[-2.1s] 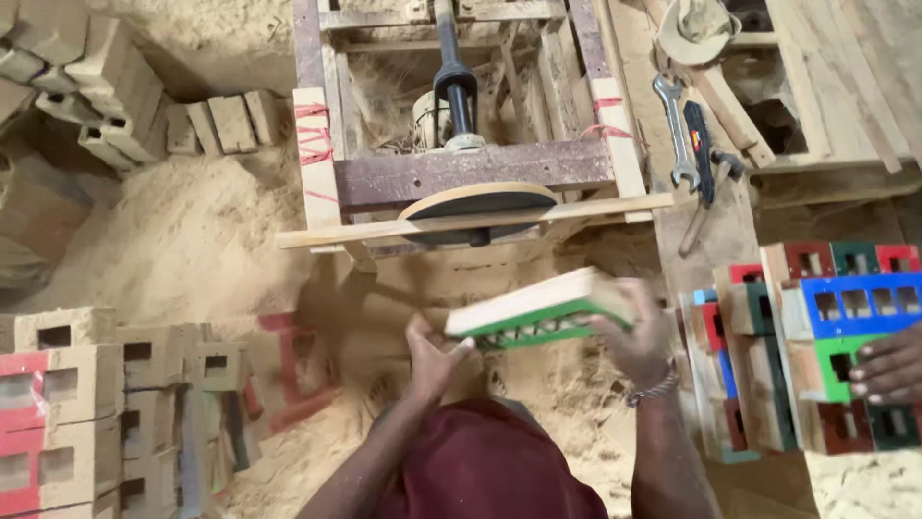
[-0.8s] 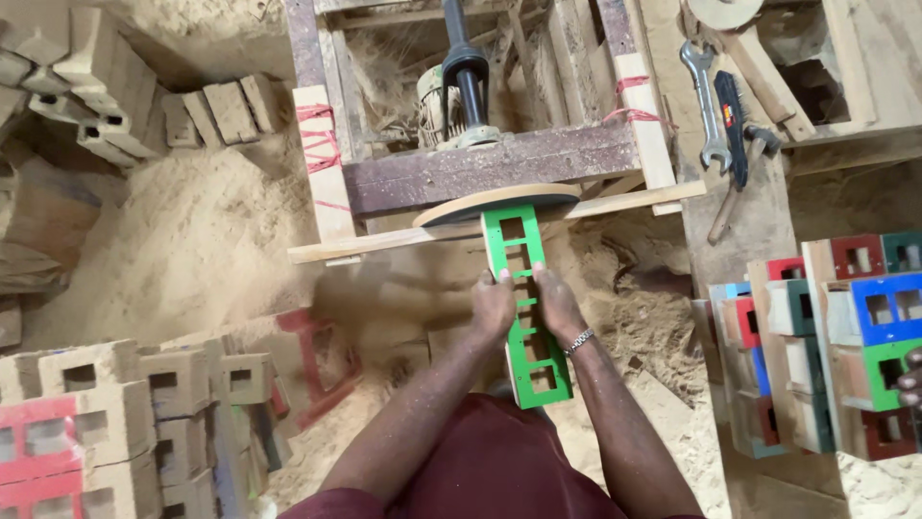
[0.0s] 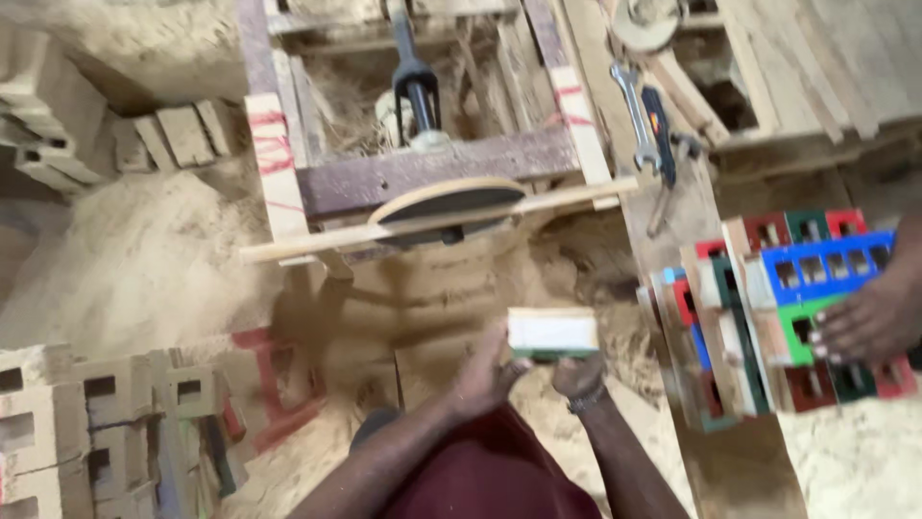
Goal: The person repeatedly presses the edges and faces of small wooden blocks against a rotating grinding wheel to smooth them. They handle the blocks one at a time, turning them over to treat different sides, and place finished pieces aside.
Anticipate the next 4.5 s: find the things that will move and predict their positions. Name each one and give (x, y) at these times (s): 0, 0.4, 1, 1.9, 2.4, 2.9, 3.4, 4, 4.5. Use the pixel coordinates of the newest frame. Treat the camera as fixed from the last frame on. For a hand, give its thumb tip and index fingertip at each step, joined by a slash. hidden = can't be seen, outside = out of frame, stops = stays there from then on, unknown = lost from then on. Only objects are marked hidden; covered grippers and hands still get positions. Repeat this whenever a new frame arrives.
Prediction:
green-faced wooden block with square holes: (552, 334) (482, 324) (489, 301) (410, 311) (360, 251) (429, 240) (542, 215) (513, 307) (396, 251)
left hand: (534, 362)/(530, 317) (464, 301)/(464, 296) (467, 270)/(472, 277) (346, 326)/(336, 311) (308, 272)/(312, 267) (383, 265)/(377, 261) (510, 230)/(497, 230) (441, 348)/(425, 316) (348, 272)/(351, 270)
right hand: (566, 360)/(557, 324) (500, 292)/(485, 292) (500, 262)/(485, 277) (503, 307)/(520, 280) (451, 233)/(436, 256) (520, 219)/(502, 238) (636, 196)/(615, 217) (645, 320)/(600, 283) (486, 233)/(467, 252)

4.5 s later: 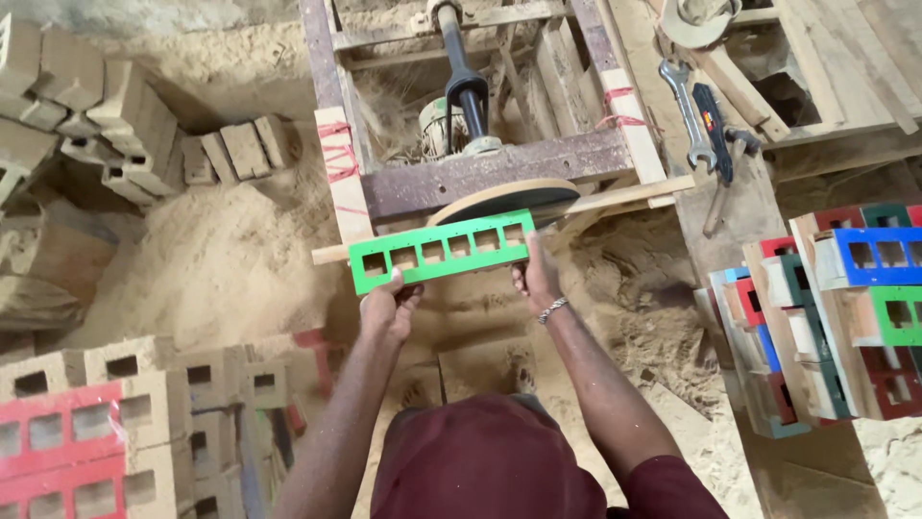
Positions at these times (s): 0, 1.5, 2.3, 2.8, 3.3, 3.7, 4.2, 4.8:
green-faced wooden block with square holes: (444, 251) (630, 282) (509, 307) (528, 294) (573, 284) (613, 266) (551, 305) (513, 299)
left hand: (397, 271)/(399, 270) (528, 327)/(492, 300) (483, 271)/(501, 284) (506, 259)/(512, 271) (554, 251)/(555, 264) (609, 244)/(602, 244) (537, 309)/(529, 286) (492, 268)/(494, 284)
right hand: (534, 233)/(513, 251) (624, 297)/(654, 258) (513, 246)/(497, 260) (529, 231)/(519, 252) (578, 222)/(566, 245) (629, 214)/(616, 233) (575, 280)/(562, 278) (515, 236)/(507, 256)

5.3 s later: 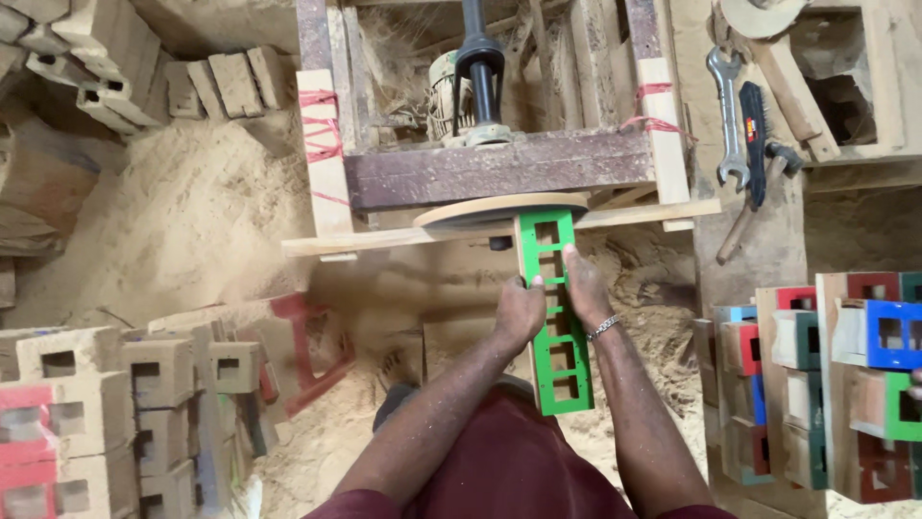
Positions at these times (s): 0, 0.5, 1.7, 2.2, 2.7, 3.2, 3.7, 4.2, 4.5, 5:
green-faced wooden block with square holes: (553, 311) (575, 347) (463, 280) (437, 236) (533, 220) (635, 213) (696, 374) (727, 430) (635, 416) (487, 344)
left hand: (538, 277)/(534, 286) (553, 337)/(535, 318) (406, 294)/(425, 286) (398, 232)/(409, 244) (499, 225)/(508, 241) (596, 219)/(602, 236) (605, 348)/(603, 380) (632, 385)/(634, 411) (558, 373)/(558, 394) (430, 385)/(443, 384)
right hand: (571, 250)/(555, 262) (572, 321)/(597, 318) (572, 284)/(548, 270) (531, 220)/(512, 229) (629, 211)/(607, 220) (742, 206)/(710, 199) (808, 429)/(805, 401) (811, 518)/(811, 505) (731, 496)/(737, 424) (600, 340)/(563, 337)

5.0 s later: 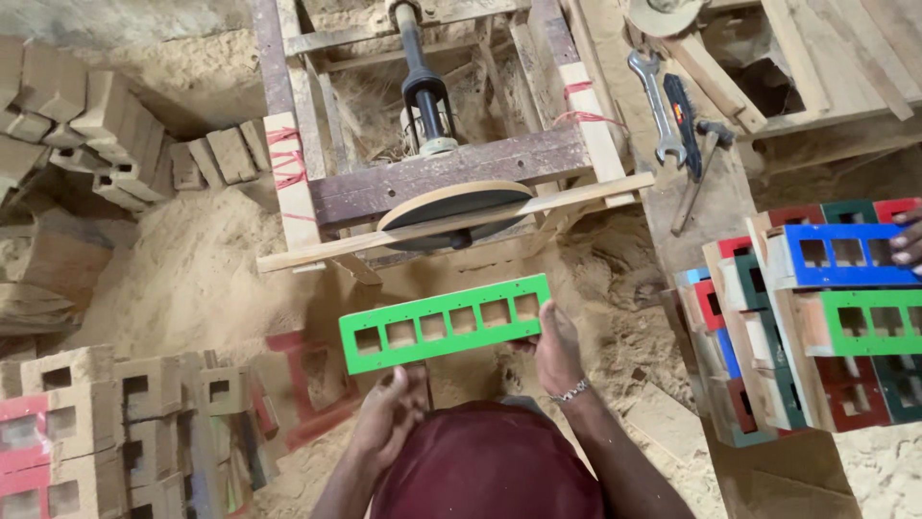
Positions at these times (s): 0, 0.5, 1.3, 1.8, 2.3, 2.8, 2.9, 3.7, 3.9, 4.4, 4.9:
green-faced wooden block with square holes: (448, 323) (396, 259) (432, 245) (531, 225) (702, 396) (815, 389) (830, 389) hidden hidden hidden hidden
red-faced wooden block with square holes: (20, 430) (20, 430) (20, 430) (20, 430) (20, 430) (20, 430) (20, 430) (20, 430) (20, 430) outside (83, 439)
left hand: (398, 368)/(412, 367) (359, 275)/(366, 277) (398, 260)/(403, 262) (500, 249)/(503, 250) (598, 374)/(615, 361) (644, 409)/(638, 412) (574, 381)/(571, 386) (210, 385)/(186, 381) (177, 447)/(104, 462) (135, 410)/(70, 432) outside
right hand: (554, 305)/(525, 311) (482, 239)/(463, 250) (518, 215)/(509, 240) (630, 200)/(608, 222) (834, 478)/(832, 450) outside outside (498, 349)/(500, 328) (504, 344)/(508, 335) (507, 334)/(510, 329) (505, 330)/(503, 327)

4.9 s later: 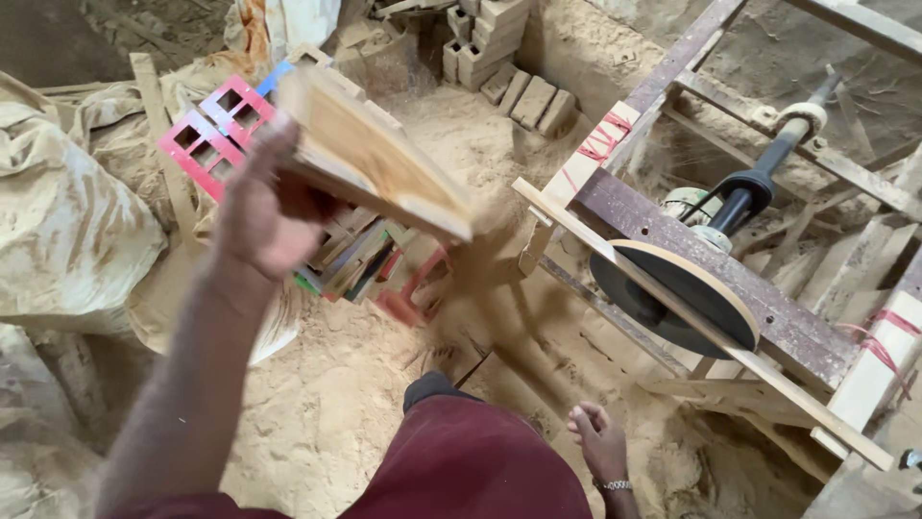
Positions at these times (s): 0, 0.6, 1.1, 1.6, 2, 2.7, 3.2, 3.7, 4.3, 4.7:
red-faced wooden block with square holes: (367, 156) (502, 313) (499, 267) (495, 254) (490, 265) (558, 352) (608, 410) (547, 340) (539, 349) (535, 355)
left hand: (293, 137)/(323, 136) (503, 317)/(512, 321) (420, 306)/(425, 313) (401, 326)/(406, 332) (425, 320)/(426, 318) (538, 379)/(548, 341) (577, 418)/(597, 374) (533, 306)/(538, 304) (499, 311)/(507, 319) (497, 315)/(506, 324)
right hand: (577, 409)/(575, 405) (498, 353)/(522, 328) (499, 276)/(514, 266) (500, 261)/(509, 250) (493, 279)/(507, 259) (553, 401)/(579, 362) (583, 443)/(587, 430) (631, 459)/(643, 410) (581, 417)/(617, 390) (574, 428)/(601, 407)

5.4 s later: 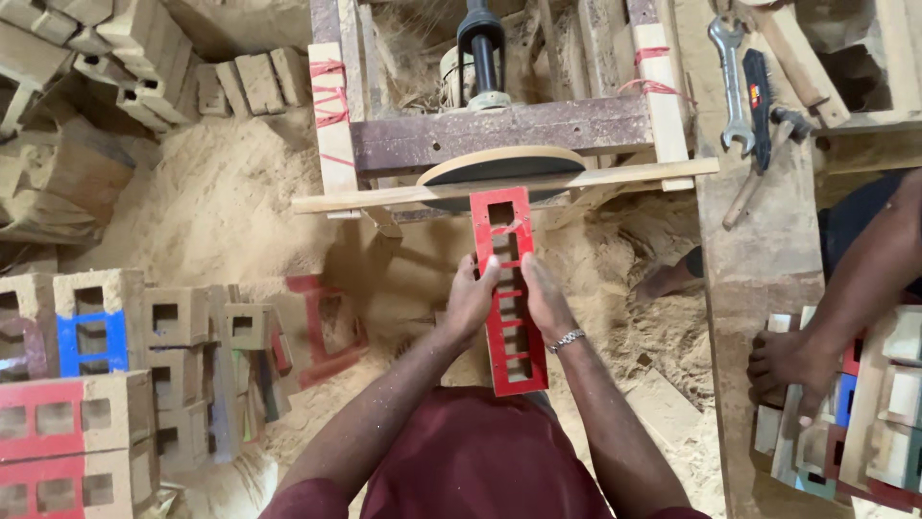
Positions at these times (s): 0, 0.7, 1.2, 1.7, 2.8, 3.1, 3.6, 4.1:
red-faced wooden block with square holes: (509, 291) (470, 272) (496, 272) (532, 264) (510, 279) (538, 306) (487, 273) (483, 267)
left hand: (496, 257)/(496, 252) (450, 224)/(453, 236) (480, 224)/(477, 237) (519, 218)/(510, 231) (512, 319)/(518, 296) (528, 332)/(538, 306) (467, 234)/(481, 235) (465, 224)/(473, 228)
right hand: (529, 255)/(512, 251) (483, 227)/(464, 246) (513, 227)/(495, 242) (553, 221)/(531, 236) (545, 300)/(548, 282) (558, 329)/(547, 292) (508, 235)/(491, 241) (501, 223)/(482, 239)

